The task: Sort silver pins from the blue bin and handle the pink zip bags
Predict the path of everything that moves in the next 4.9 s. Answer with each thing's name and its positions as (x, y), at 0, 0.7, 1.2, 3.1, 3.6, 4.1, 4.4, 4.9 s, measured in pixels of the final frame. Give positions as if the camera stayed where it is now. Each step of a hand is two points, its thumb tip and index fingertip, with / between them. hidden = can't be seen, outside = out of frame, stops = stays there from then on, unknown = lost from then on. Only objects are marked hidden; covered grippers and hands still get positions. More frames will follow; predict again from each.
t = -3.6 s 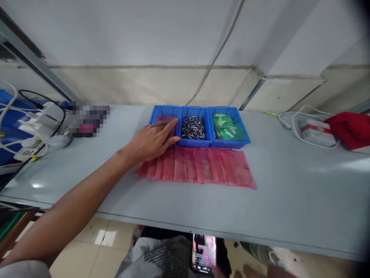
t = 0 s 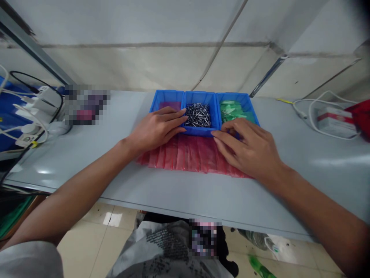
pink zip bag with parts: (240, 170) (235, 156) (247, 146) (223, 122) (216, 117) (218, 138) (225, 110) (178, 101)
left hand: (185, 131)/(190, 120) (185, 130)/(189, 119) (198, 147)/(201, 141) (189, 123)/(194, 118) unknown
right hand: (221, 139)/(217, 137) (230, 158)/(244, 166) (250, 139)/(261, 156) unknown

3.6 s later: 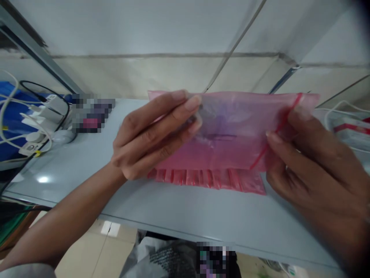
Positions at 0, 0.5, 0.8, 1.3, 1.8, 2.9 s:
pink zip bag with parts: (231, 131) (238, 153) (246, 122) (188, 109) (177, 122) (178, 116)
right hand: (266, 159)/(279, 133) (276, 147)/(272, 138) (295, 142)/(265, 141) (248, 170)/(239, 148) unknown

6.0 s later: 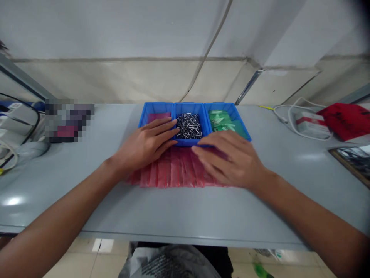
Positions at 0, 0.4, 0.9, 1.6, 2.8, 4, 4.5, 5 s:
pink zip bag with parts: (223, 179) (223, 179) (223, 179) (238, 174) (190, 137) (205, 125) (212, 117) (194, 121)
left hand: (175, 144)/(182, 131) (174, 140)/(182, 128) (174, 142)/(181, 131) (175, 143)/(181, 133) (187, 157)/(185, 137) (148, 146)/(142, 147) (164, 128)/(152, 117) (172, 128)/(167, 128)
right hand: (201, 158)/(193, 149) (177, 202)/(162, 171) (161, 202)/(143, 181) (222, 146)/(227, 152) (258, 132)/(211, 131) unknown

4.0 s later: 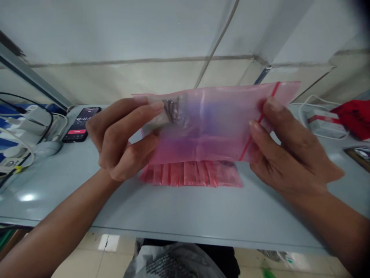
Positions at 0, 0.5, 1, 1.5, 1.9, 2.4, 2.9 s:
pink zip bag with parts: (214, 125) (220, 117) (202, 121) (163, 104) (166, 121) (166, 117) (166, 117)
left hand: (159, 145)/(151, 146) (173, 128)/(160, 117) (181, 127)/(175, 128) (157, 110)/(146, 83) (169, 122)/(173, 114) (181, 140)/(177, 130) (180, 135)/(173, 127)

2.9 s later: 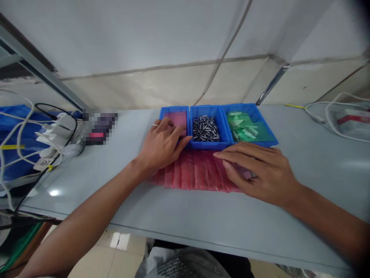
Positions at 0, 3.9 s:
left hand: (190, 138)/(183, 130) (192, 146)/(197, 135)

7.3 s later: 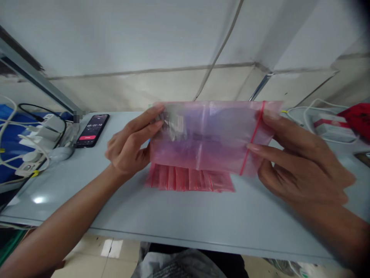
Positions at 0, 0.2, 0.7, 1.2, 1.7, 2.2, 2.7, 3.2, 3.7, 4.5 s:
pink zip bag with parts: (211, 137) (224, 132) (202, 139) (165, 121) (172, 125) stops
left hand: (162, 131)/(167, 124) (173, 135)/(167, 138) (190, 144)/(193, 157) (159, 120)/(156, 104) (174, 138)/(176, 132) (176, 140)/(179, 131) (178, 147)/(179, 143) (172, 141)/(174, 141) (172, 143)/(175, 143) (173, 143)/(178, 143)

